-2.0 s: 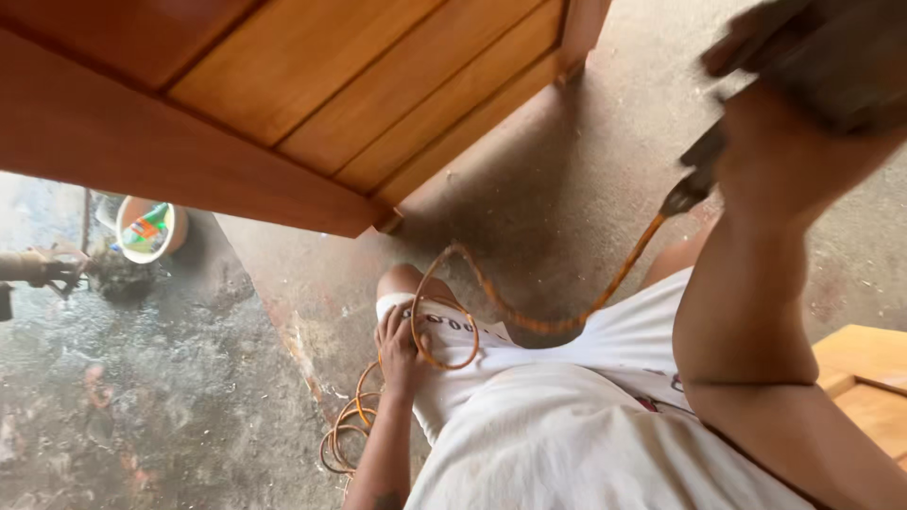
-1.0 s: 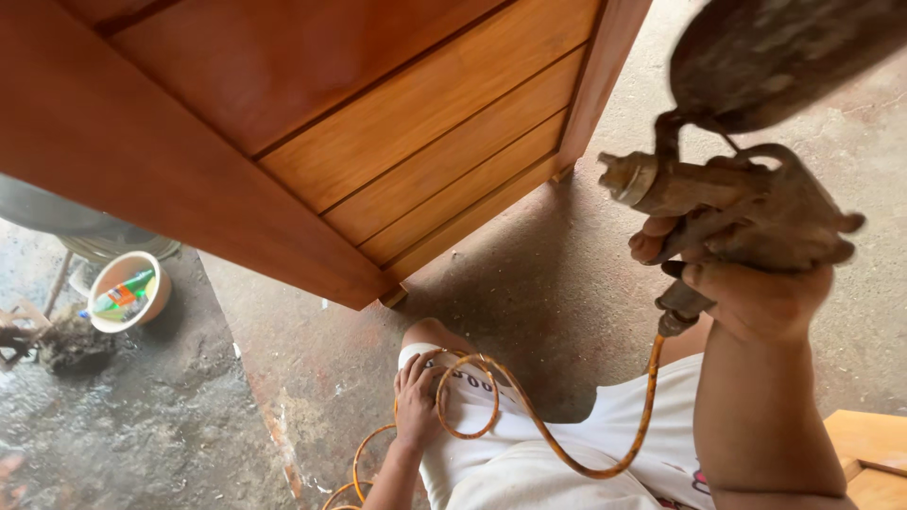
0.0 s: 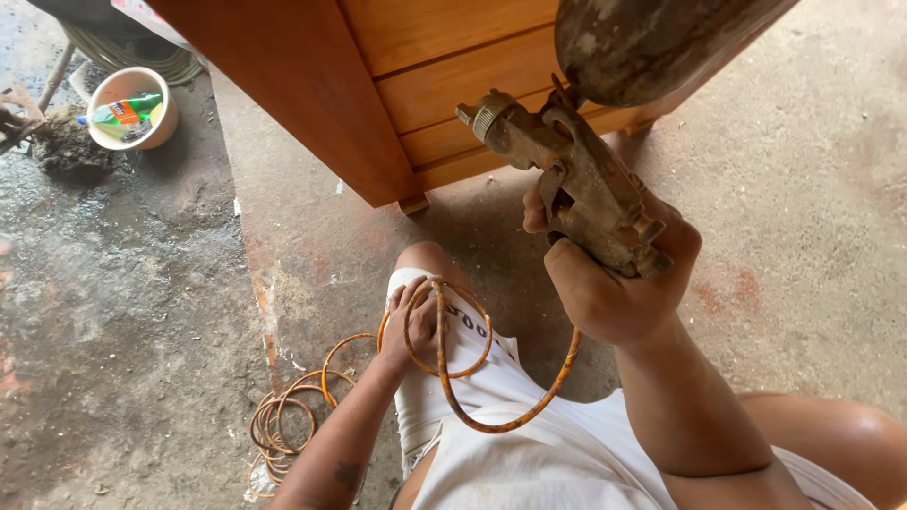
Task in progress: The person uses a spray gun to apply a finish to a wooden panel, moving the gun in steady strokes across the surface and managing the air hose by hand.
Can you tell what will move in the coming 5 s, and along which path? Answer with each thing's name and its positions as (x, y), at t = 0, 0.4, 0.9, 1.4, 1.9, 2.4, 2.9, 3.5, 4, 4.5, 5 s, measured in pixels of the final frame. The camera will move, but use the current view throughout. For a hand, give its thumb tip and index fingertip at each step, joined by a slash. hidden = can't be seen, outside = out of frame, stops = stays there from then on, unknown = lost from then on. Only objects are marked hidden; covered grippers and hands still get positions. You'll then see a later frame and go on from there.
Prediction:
metal spray gun with paint cup: (574, 156) (663, 140) outside outside (872, 127) (683, 148) (788, 144) outside outside (742, 174) (674, 175)
orange air hose: (437, 283) (446, 276) (465, 271) (477, 266) (470, 277) (461, 292) (461, 289) (478, 275) (470, 278) (466, 284) (464, 290)
right hand: (565, 230)/(562, 164) (630, 209)/(638, 137) (816, 166)/(889, 134) outside (793, 188)/(829, 126) (656, 233)/(662, 143) (731, 223)/(760, 130) (902, 191)/outside (828, 193)/outside (699, 233)/(721, 153) (650, 234)/(658, 155)

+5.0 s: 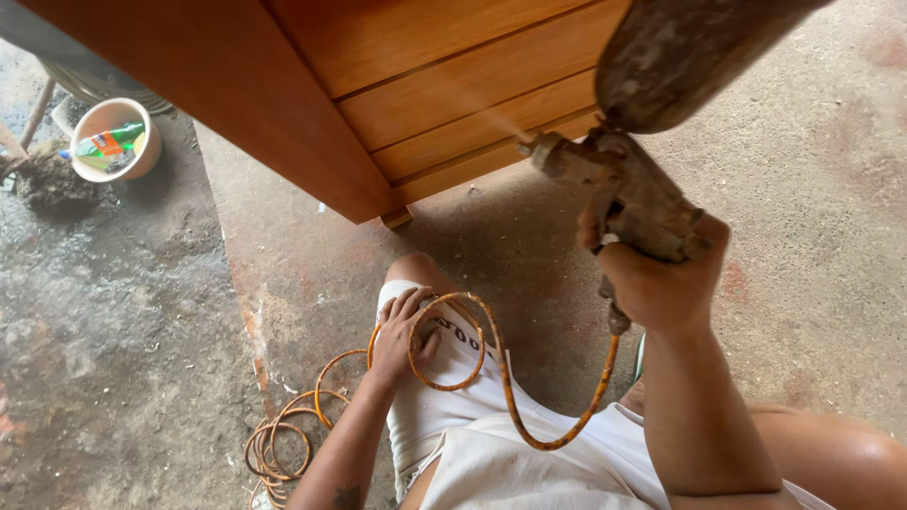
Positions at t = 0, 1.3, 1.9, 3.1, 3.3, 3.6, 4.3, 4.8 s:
metal spray gun with paint cup: (626, 177) (796, 156) (590, 205) (876, 151) (838, 159) (745, 181) (580, 205) (752, 176)
orange air hose: (446, 297) (457, 281) (446, 299) (458, 276) (454, 276) (450, 286) (446, 298) (452, 285)
right hand: (609, 236)/(608, 158) (733, 203)/(760, 170) (586, 260)/(569, 200) (799, 193)/(859, 167) (763, 195)/(809, 168) (692, 229)/(728, 179) (573, 249)/(563, 203) (699, 211)/(724, 176)

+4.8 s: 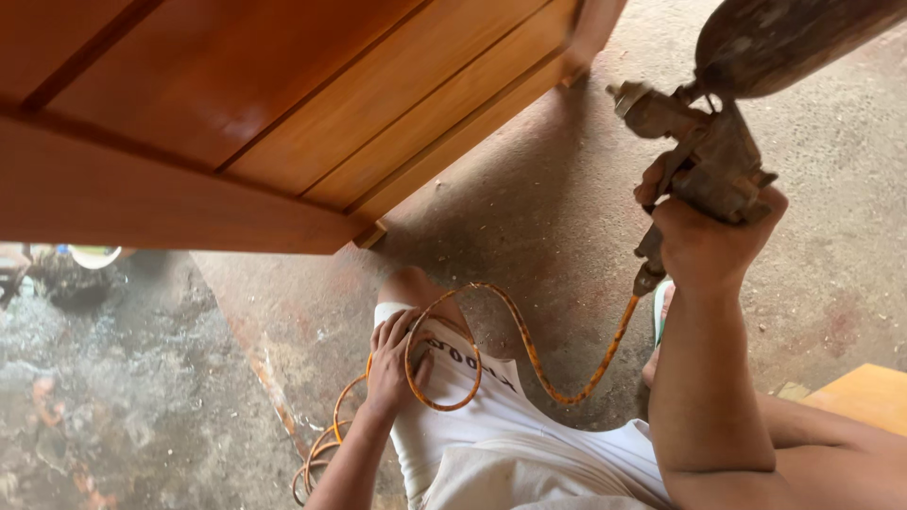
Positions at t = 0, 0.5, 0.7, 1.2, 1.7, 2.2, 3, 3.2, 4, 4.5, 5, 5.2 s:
metal spray gun with paint cup: (716, 139) (794, 90) (754, 115) (582, 201) (456, 247) (602, 135) (902, 54) (870, 132) (801, 88) (715, 325) (600, 324) (586, 315)
orange air hose: (437, 300) (432, 284) (434, 288) (438, 305) (427, 324) (430, 314) (448, 256) (454, 277) (448, 264) (481, 337) (500, 416) (493, 406)
left hand: (427, 357)/(429, 332) (426, 352)/(426, 330) (428, 352)/(429, 330) (429, 353)/(430, 331) (427, 356)/(426, 332) (430, 358)/(429, 333) (434, 317)/(433, 294) (443, 320)/(438, 289) (441, 321)/(440, 298) (444, 294)/(451, 274) (628, 357)/(588, 221) (616, 329)/(576, 227)
right hand: (664, 189)/(682, 145) (722, 141)/(795, 114) (692, 165)/(732, 129) (573, 252)/(558, 206) (481, 296)/(444, 266) (575, 197)/(566, 179) (838, 72)/(893, 49) (789, 162)/(860, 108) (714, 164)/(728, 123) (684, 371)/(695, 310) (584, 368)/(582, 355) (566, 354)/(566, 340)

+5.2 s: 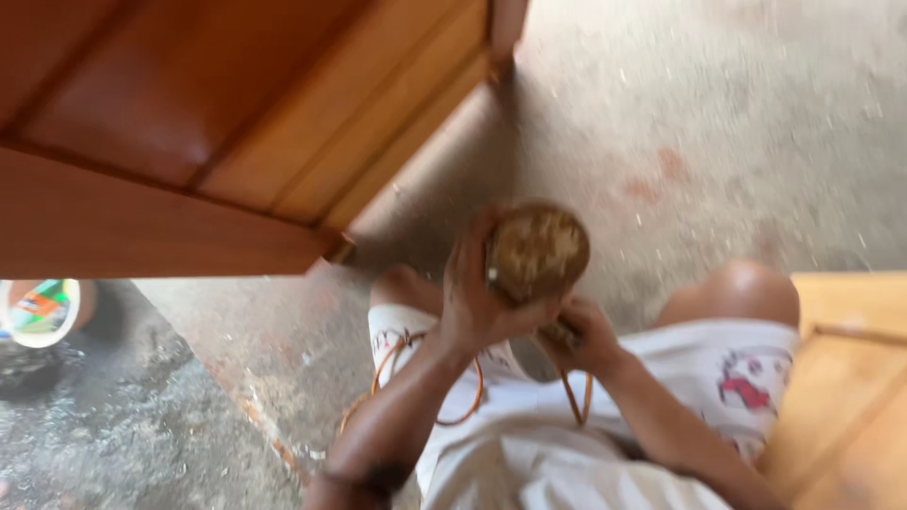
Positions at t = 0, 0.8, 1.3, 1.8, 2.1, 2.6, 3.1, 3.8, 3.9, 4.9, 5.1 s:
metal spray gun with paint cup: (539, 283) (460, 297) (539, 202) (628, 69) (619, 53) (547, 124) (427, 217) (568, 124) (595, 114) (492, 175) (439, 210)
orange air hose: (478, 390) (479, 393) (498, 379) (485, 361) (488, 362) (484, 369) (449, 411) (481, 377) (486, 373) (464, 393) (446, 405)
left hand: (561, 287)/(502, 203) (494, 322)/(436, 267) (518, 231)/(462, 164) (479, 301)/(452, 271) (487, 315)/(461, 277) (492, 320)/(462, 299) (473, 350)/(449, 364) (485, 327)/(460, 321) (486, 323)/(460, 316) (469, 339)/(440, 331) (465, 352)/(437, 347)
right hand: (535, 326)/(532, 313) (479, 324)/(457, 291) (538, 245)/(533, 197) (608, 128)/(636, 48) (605, 109)/(632, 26) (544, 174)/(541, 93) (456, 260)/(417, 195) (567, 185)/(552, 126) (582, 173)/(570, 117) (505, 223)/(480, 157) (459, 253)/(428, 195)

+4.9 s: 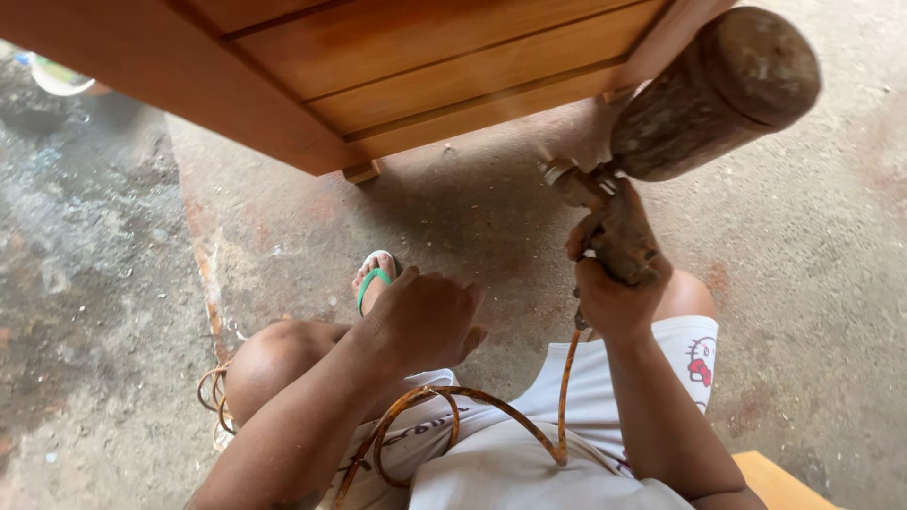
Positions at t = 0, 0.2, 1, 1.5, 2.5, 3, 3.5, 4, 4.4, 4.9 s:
metal spray gun with paint cup: (612, 203) (536, 202) (704, 222) (809, 228) (495, 219) (627, 215) (787, 222) (659, 215) (535, 195) (496, 208)
orange air hose: (453, 390) (432, 392) (463, 388) (483, 369) (420, 395) (445, 383) (476, 356) (467, 368) (441, 371) (441, 383)
left hand: (482, 337)/(457, 310) (471, 347)/(446, 324) (492, 336)/(471, 310) (510, 329)/(494, 298) (466, 342)/(454, 318) (481, 339)/(466, 305) (514, 325)/(507, 290) (503, 327)/(490, 297) (477, 329)/(465, 301) (473, 339)/(460, 310)
right hand: (588, 254)/(616, 178) (525, 254)/(536, 182) (657, 268)/(695, 199) (738, 256)/(808, 209) (492, 272)/(497, 201) (599, 264)/(617, 202) (719, 254)/(755, 217) (626, 254)/(643, 213) (524, 245)/(531, 188) (495, 256)/(497, 195)

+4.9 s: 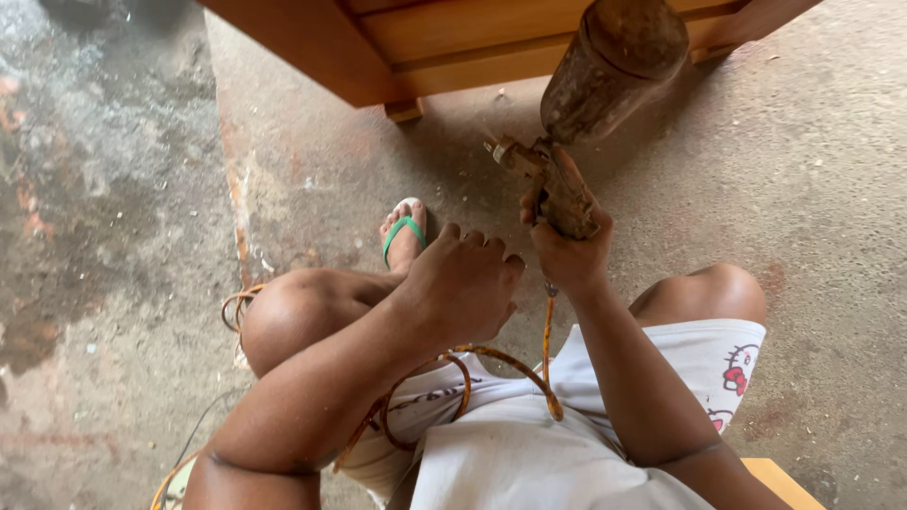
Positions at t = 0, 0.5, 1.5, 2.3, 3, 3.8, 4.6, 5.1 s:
metal spray gun with paint cup: (553, 170) (748, 193) (693, 203) (573, 187) (849, 213) (648, 197) (607, 182) (774, 186)
orange air hose: (468, 348) (482, 347) (475, 340) (473, 344) (481, 342) (466, 346) (493, 342) (502, 336)
left hand: (508, 310)/(497, 277) (516, 308)/(510, 273) (521, 301)/(511, 272) (500, 292)/(493, 278) (517, 310)/(509, 276) (502, 307)/(491, 278) (503, 297)/(497, 279) (514, 305)/(504, 276)
right hand: (543, 223)/(558, 155) (694, 235)/(714, 203) (646, 241)/(661, 210) (559, 235)/(575, 169) (766, 249)/(833, 196) (618, 237)/(644, 177) (584, 229)/(604, 170) (716, 217)/(746, 188)

